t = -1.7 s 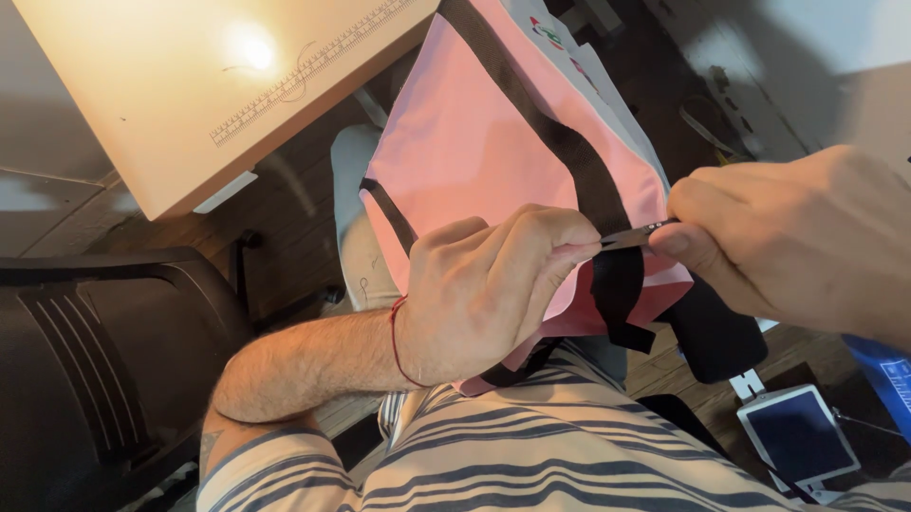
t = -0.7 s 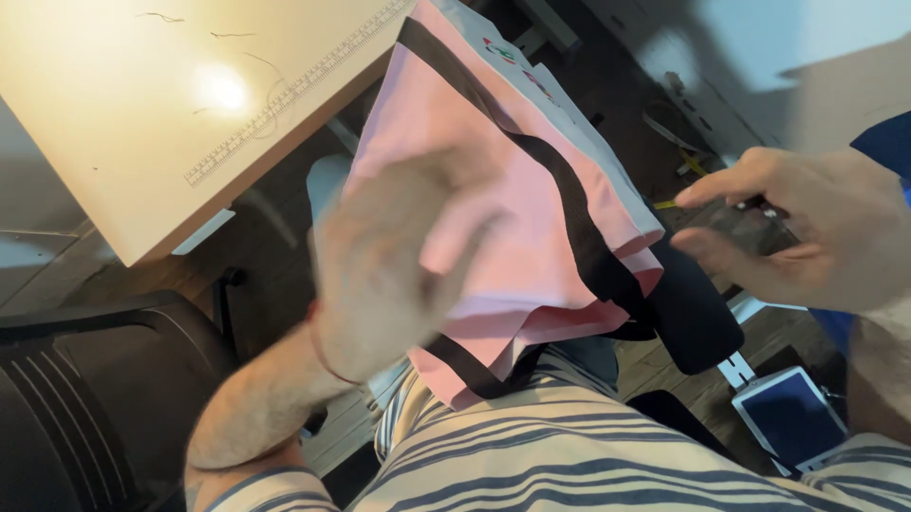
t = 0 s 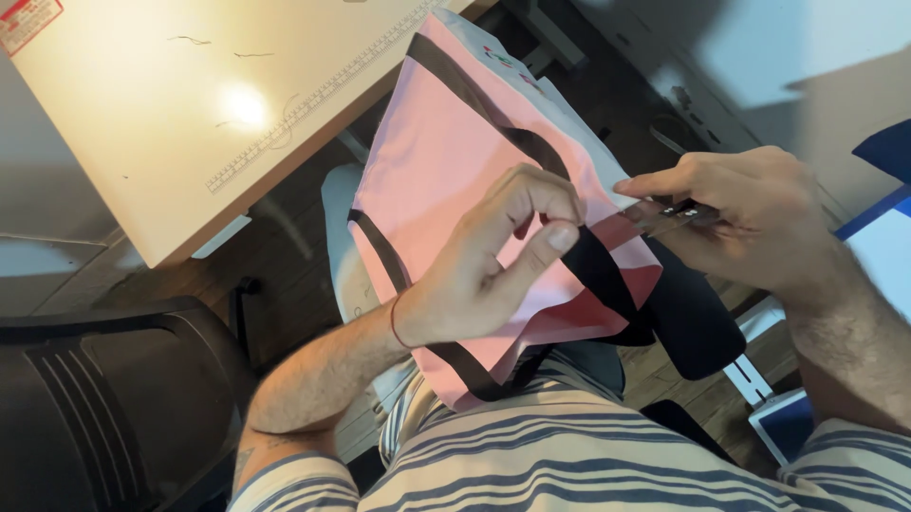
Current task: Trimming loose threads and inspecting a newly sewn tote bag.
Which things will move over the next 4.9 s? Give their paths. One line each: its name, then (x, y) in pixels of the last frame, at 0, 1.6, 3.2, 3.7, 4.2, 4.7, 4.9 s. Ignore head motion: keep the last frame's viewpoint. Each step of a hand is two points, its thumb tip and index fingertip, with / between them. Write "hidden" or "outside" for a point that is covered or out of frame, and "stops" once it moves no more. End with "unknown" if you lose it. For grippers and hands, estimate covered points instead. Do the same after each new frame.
pink, blue and white tote bag with black straps: (491, 199) hidden hidden (578, 174) (550, 148) (303, 56) (281, 50)
black metal thread snips: (676, 213) hidden hidden hidden hidden outside outside
left hand: (569, 243)/(569, 230) (321, 219)/(313, 204) (117, 254)/(103, 262) (388, 221)/(401, 179) (267, 132)/(275, 126) (106, 114)/(74, 70) (130, 149)/(93, 121)

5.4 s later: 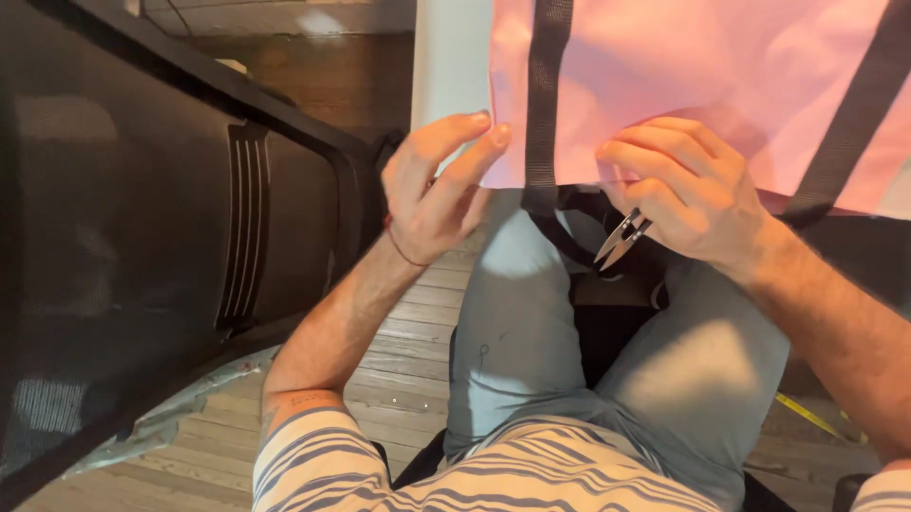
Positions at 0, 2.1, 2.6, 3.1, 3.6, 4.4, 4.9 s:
pink, blue and white tote bag with black straps: (697, 85) hidden (496, 58) (569, 119) (563, 81) (640, 71) (616, 90)
black metal thread snips: (625, 236) hidden (796, 155) (883, 362) hidden hidden (658, 176)
right hand: (608, 164)/(635, 178) (772, 212)/(741, 209) (708, 200)/(749, 191) (815, 394)/(838, 394) (834, 56)/(841, 70) (858, 5)/(858, 36) (601, 179)/(659, 170)

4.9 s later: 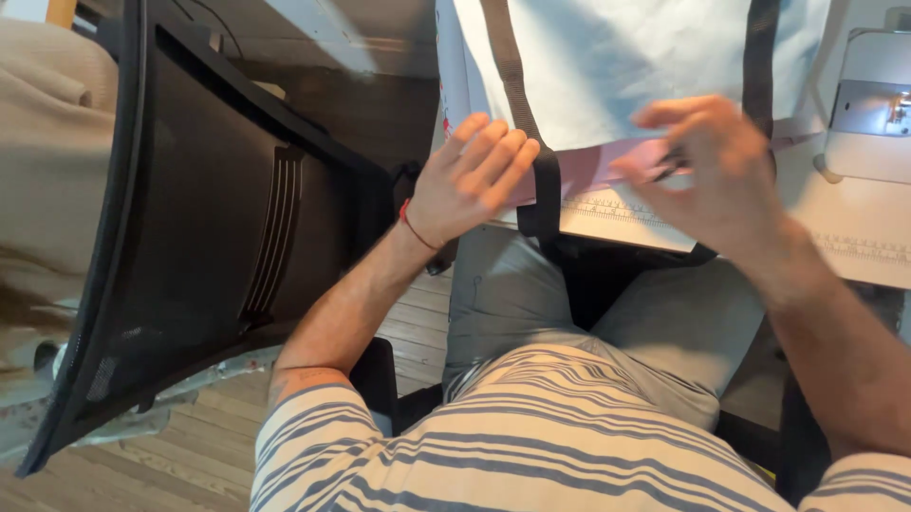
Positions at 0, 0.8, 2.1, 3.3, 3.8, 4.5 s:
pink, blue and white tote bag with black straps: (633, 85) (624, 86) (656, 117) (623, 115) (687, 195) (703, 291)
black metal thread snips: (669, 162) (668, 160) (629, 166) (632, 83) (705, 47) (727, 120)
left hand: (509, 157)/(526, 138) (490, 103)/(505, 115) (509, 126)/(524, 116) (494, 142)/(495, 103) (470, 156)/(474, 106) (550, 305)/(567, 238)
right hand: (618, 167)/(671, 154) (615, 159)/(661, 122) (568, 185)/(610, 145) (660, 73)/(672, 75) (651, 73)/(747, 74) (643, 180)/(758, 138)

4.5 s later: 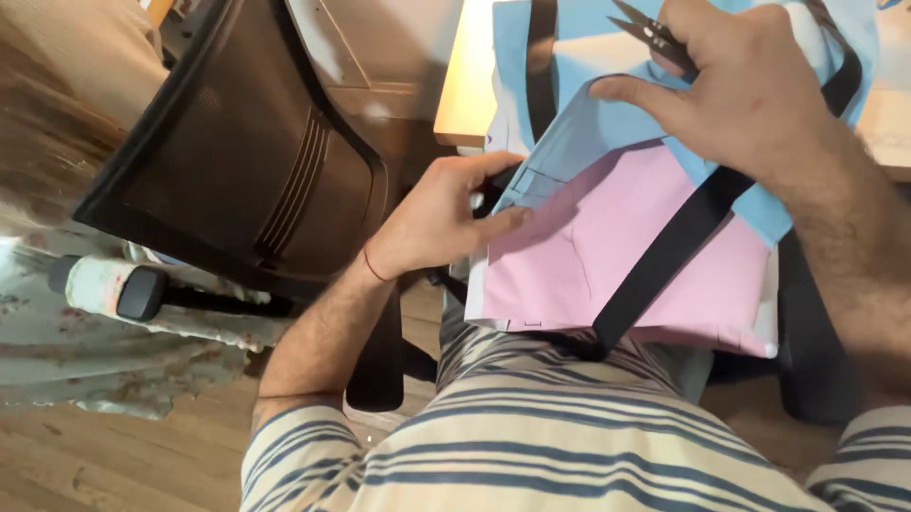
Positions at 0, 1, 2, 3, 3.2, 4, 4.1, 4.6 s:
pink, blue and white tote bag with black straps: (648, 171) (605, 164) (596, 167) (588, 176) (593, 180) stops
black metal thread snips: (655, 37) hidden (626, 258) (584, 254) (573, 249) (568, 265) stops
left hand: (528, 216)/(541, 158) (541, 206)/(552, 160) (535, 236)/(567, 188) (527, 239)/(555, 172) (531, 240)/(563, 168) (538, 242)/(549, 161) stops
right hand: (599, 94)/(677, 51) (596, 106)/(633, 90) (574, 233)/(631, 233) (585, 266)/(607, 262) (576, 262)/(590, 263) (584, 261)/(577, 303) (586, 259)/(576, 301) (586, 254)/(571, 298)

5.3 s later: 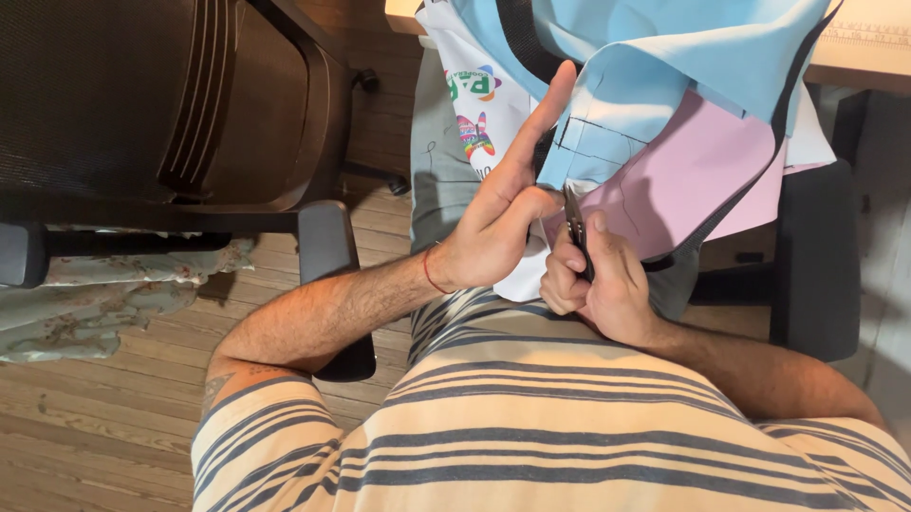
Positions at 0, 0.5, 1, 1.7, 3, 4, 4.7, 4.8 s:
pink, blue and white tote bag with black straps: (633, 114) (645, 115) (642, 106) (629, 96) (632, 90) (633, 82) (626, 79) (626, 78)
black metal thread snips: (575, 225) (629, 227) (626, 229) (652, 165) (718, 146) (655, 112) (624, 94) (623, 94)
left hand: (544, 199)/(564, 76) (547, 198)/(564, 84) (537, 206)/(565, 79) (524, 188)/(547, 69) (492, 136)/(507, 32) (496, 109)/(519, 19) stops
right hand: (600, 213)/(579, 265) (649, 217)/(618, 268) (588, 192)/(611, 183) (629, 175)/(674, 176) (650, 165)/(643, 163) (659, 128)/(738, 64) (647, 97)/(716, 44) (640, 99)/(715, 42)

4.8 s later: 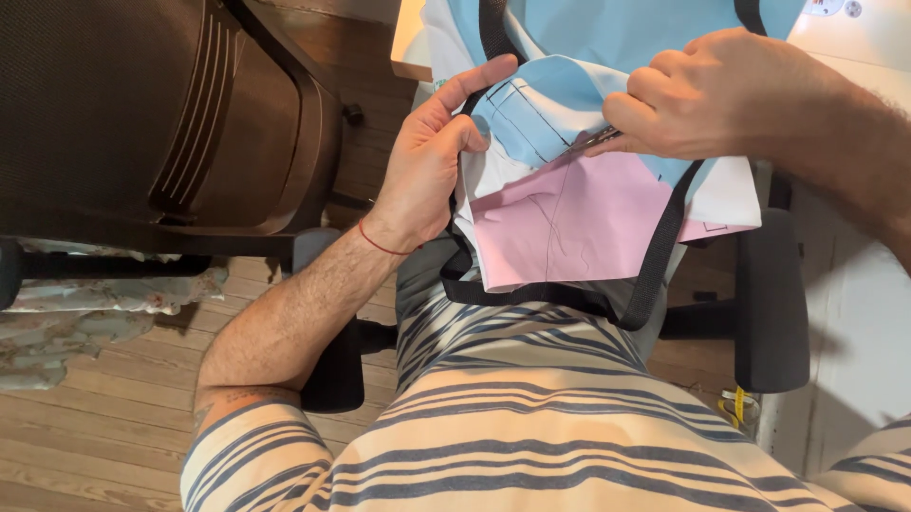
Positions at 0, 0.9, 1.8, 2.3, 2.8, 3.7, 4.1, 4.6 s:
pink, blue and white tote bag with black straps: (598, 128) (611, 136) (571, 144) (588, 148) (637, 120) (649, 150) (623, 134) (578, 104)
black metal thread snips: (595, 141) (590, 219) hidden hidden hidden (751, 340) (841, 267) (763, 231)
left hand: (479, 144)/(510, 67) (492, 141)/(524, 65) (443, 116)/(471, 39) (453, 110)/(472, 34) (640, 207)/(718, 170) outside outside (361, 44)/(376, 84)
right hand: (609, 147)/(672, 106) (560, 239)/(564, 195) (668, 312)/(682, 260) (661, 304)/(662, 277) (712, 204)/(720, 124) (744, 263)/(751, 263) (773, 227)/(807, 232) (703, 267)/(683, 264)

